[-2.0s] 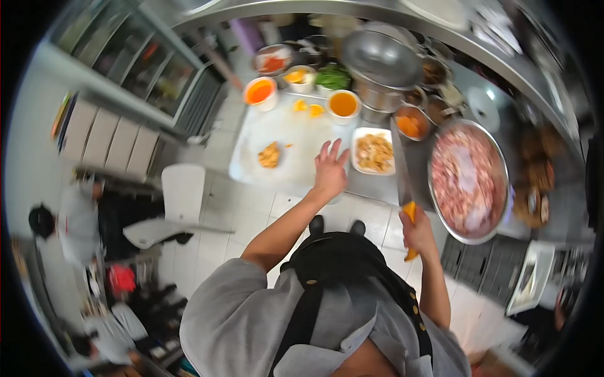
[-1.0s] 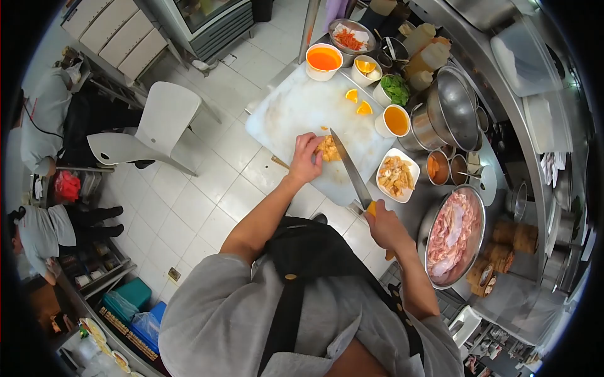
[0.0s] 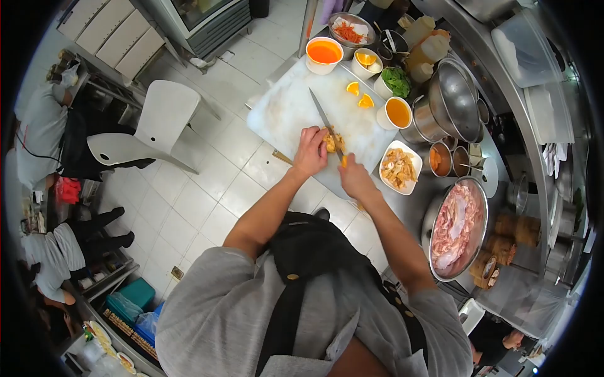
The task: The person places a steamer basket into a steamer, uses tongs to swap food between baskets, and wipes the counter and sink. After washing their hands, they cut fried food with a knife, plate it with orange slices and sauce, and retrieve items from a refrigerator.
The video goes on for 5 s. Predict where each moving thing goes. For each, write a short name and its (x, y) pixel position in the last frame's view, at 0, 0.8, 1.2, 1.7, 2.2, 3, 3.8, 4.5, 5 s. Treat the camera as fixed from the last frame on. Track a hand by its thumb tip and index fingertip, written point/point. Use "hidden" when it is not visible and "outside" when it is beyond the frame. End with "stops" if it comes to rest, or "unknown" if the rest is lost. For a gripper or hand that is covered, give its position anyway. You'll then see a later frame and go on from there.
chef's knife with orange handle: (334, 139) (331, 141) (327, 131) (334, 166) (313, 133) (358, 142) stops
piece of golden fried food: (332, 142) (334, 139) (333, 137) (328, 138) (327, 137) (331, 138) (402, 170) (400, 168) (399, 166)
purple cloth: (486, 266) (486, 266) (486, 266) (486, 266) (486, 266) (486, 266) (486, 266) (471, 252) (491, 257)
left hand: (323, 141)/(327, 128) (323, 141)/(325, 129) (323, 142)/(325, 132) (306, 144)/(309, 133) (305, 146)/(307, 133) (328, 151)/(335, 122) (396, 174)/(417, 159) (400, 178)/(409, 170) (401, 172)/(406, 152)
right hand: (342, 170)/(352, 160) (339, 169)/(348, 162) (334, 160)/(344, 152) (338, 191)/(349, 185) (321, 162)/(332, 152) (339, 152)/(346, 134) (406, 182)/(415, 171) (469, 252)/(475, 248) (496, 264)/(498, 262)

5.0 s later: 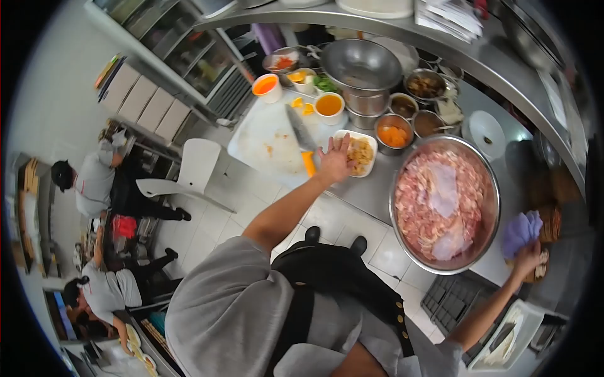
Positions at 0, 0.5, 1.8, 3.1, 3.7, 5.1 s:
chef's knife with orange handle: (304, 141) (304, 141) (306, 146) (257, 196) (294, 173) (299, 193)
purple cloth: (521, 233) (351, 206) (377, 196) stops
stainless steel mixing bowl: (361, 65) (361, 65) (226, 176) (248, 188) (237, 184) (275, 200)
left hand: (345, 155)/(340, 134) (274, 141)/(275, 135) (211, 194)/(211, 197) (233, 202)/(230, 206) (224, 197)/(221, 202) (251, 211)/(249, 213)
right hand: (530, 240)/(533, 236) (367, 210)/(372, 204) (306, 168)/(311, 159) (263, 207)/(268, 201) (286, 192)/(291, 183) (299, 208)/(301, 197)

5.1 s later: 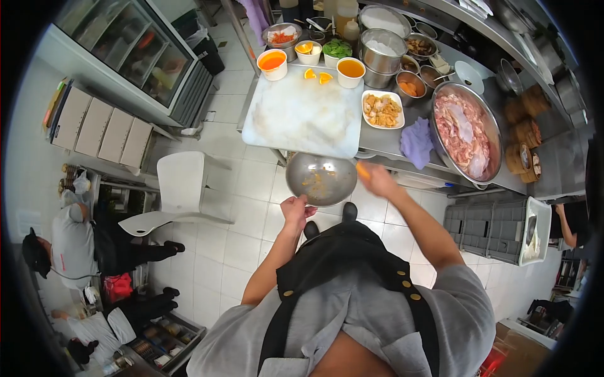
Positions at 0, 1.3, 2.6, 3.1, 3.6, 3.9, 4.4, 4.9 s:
chef's knife with orange handle: (353, 156) (384, 146) (438, 168) (427, 175) (421, 173) (409, 155) (401, 148) (341, 131)
stainless steel mixing bowl: (321, 176) (291, 149) (386, 29) stops
white paper towel: hidden hidden hidden (283, 113) (334, 111) (341, 113) (252, 148) (315, 158)
left hand: (306, 194)/(303, 198) (268, 174)/(267, 176) outside (305, 111)/(297, 96) (357, 117)/(349, 102) (362, 121)/(358, 113) (261, 148)/(255, 145) (300, 150)/(304, 147)
right hand: (363, 169)/(361, 158) (394, 178)/(396, 163) (437, 197)/(441, 190) (432, 201)/(435, 191) (426, 202)/(430, 192) (418, 185)/(421, 175) (410, 178)/(412, 167) (365, 163)/(364, 143)

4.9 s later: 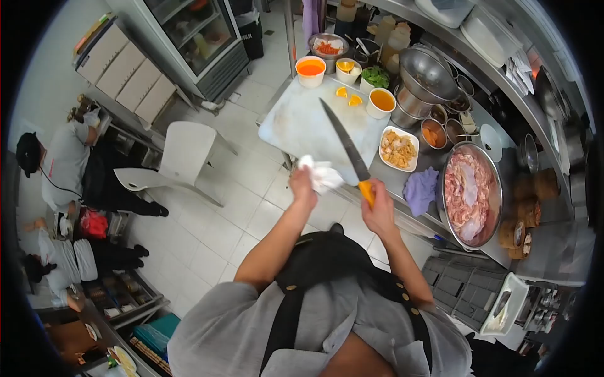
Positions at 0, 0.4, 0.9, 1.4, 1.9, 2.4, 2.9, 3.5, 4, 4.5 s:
chef's knife with orange handle: (354, 158) (306, 142) (308, 149) (301, 142) (255, 151) (288, 156) (271, 147) (317, 181) (336, 137) (327, 135)
white paper towel: (321, 175) (285, 149) (277, 155) (266, 148) (287, 157) (218, 119) (284, 145) (224, 122) (278, 110) (423, 76)
left hand: (309, 163)/(313, 161) (289, 155)/(287, 145) (276, 167)/(272, 152) (262, 148)/(258, 141) (271, 161)/(273, 156) (213, 125)/(213, 126) (280, 159)/(287, 147) (218, 124)/(222, 111) (279, 106)/(284, 96) (437, 70)/(442, 57)
right hand: (366, 196)/(371, 177) (322, 176)/(330, 160) (320, 183)/(328, 170) (312, 173)/(318, 158) (284, 183)/(284, 174) (315, 189)/(314, 175) (300, 181)/(301, 170) (340, 207)/(343, 196) (351, 165)/(351, 158) (489, 129)/(498, 120)

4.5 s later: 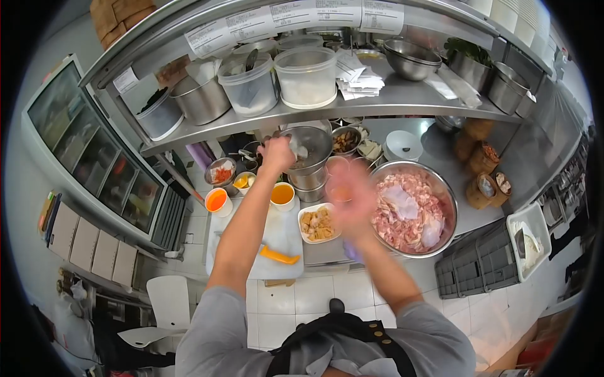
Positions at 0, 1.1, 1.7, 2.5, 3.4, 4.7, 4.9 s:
purple cloth: (352, 250) (352, 250) (283, 292) (344, 231) (345, 233) (351, 235) (349, 237)
orange slice: (263, 207) (263, 207) (263, 207) (263, 207) (301, 218) (327, 223) (327, 223)
orange slice: (250, 206) (250, 206) (250, 206) (251, 204) (261, 209) (313, 221) (313, 221)
left hand: (292, 148)/(290, 132) (276, 300)/(271, 290) (253, 284)/(267, 279) (248, 204)/(246, 197) (260, 209)/(258, 205) (278, 220)/(280, 216) (309, 225)/(310, 221)
right hand: (331, 185)/(334, 170) (363, 150)/(359, 141) (283, 287)/(287, 278) (332, 239)/(332, 230) (300, 218)/(300, 211) (348, 238)/(354, 229) (348, 225)/(353, 216)

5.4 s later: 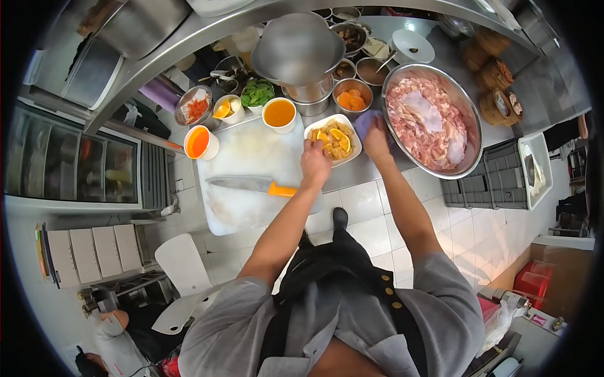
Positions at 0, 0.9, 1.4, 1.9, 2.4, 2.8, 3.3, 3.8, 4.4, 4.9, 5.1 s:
chef's knife with orange handle: (262, 186) (259, 184) (319, 176) (258, 185) (262, 180) stops
purple cloth: (368, 125) (209, 217) (192, 191) (225, 274) (202, 243) (197, 219) (185, 229) (185, 229) (199, 214) (216, 206) (219, 206)
white paper cup of bright orange sauce: (199, 143) (199, 143) (199, 143) (199, 143) (199, 143) (202, 147) (195, 155) (196, 153) (212, 143) (277, 157) (327, 171)
left hand: (325, 147)/(321, 140) (227, 206)/(223, 202) (215, 177)/(210, 174) (208, 259)/(220, 254) (192, 228)/(198, 225) (225, 204)/(211, 195) (204, 157)/(202, 157) (195, 154)/(197, 157) (231, 219)/(220, 206) (240, 219)/(231, 206) (238, 217)/(229, 205)
right hand: (371, 130)/(372, 117) (283, 196)/(282, 182) (335, 211)/(338, 196) (259, 206)/(251, 191) (208, 134)/(214, 132) (206, 128)/(214, 128) (192, 147)/(183, 145) (197, 146)/(189, 144) (222, 137)/(223, 135) (294, 161)/(298, 146) (346, 173)/(348, 162)

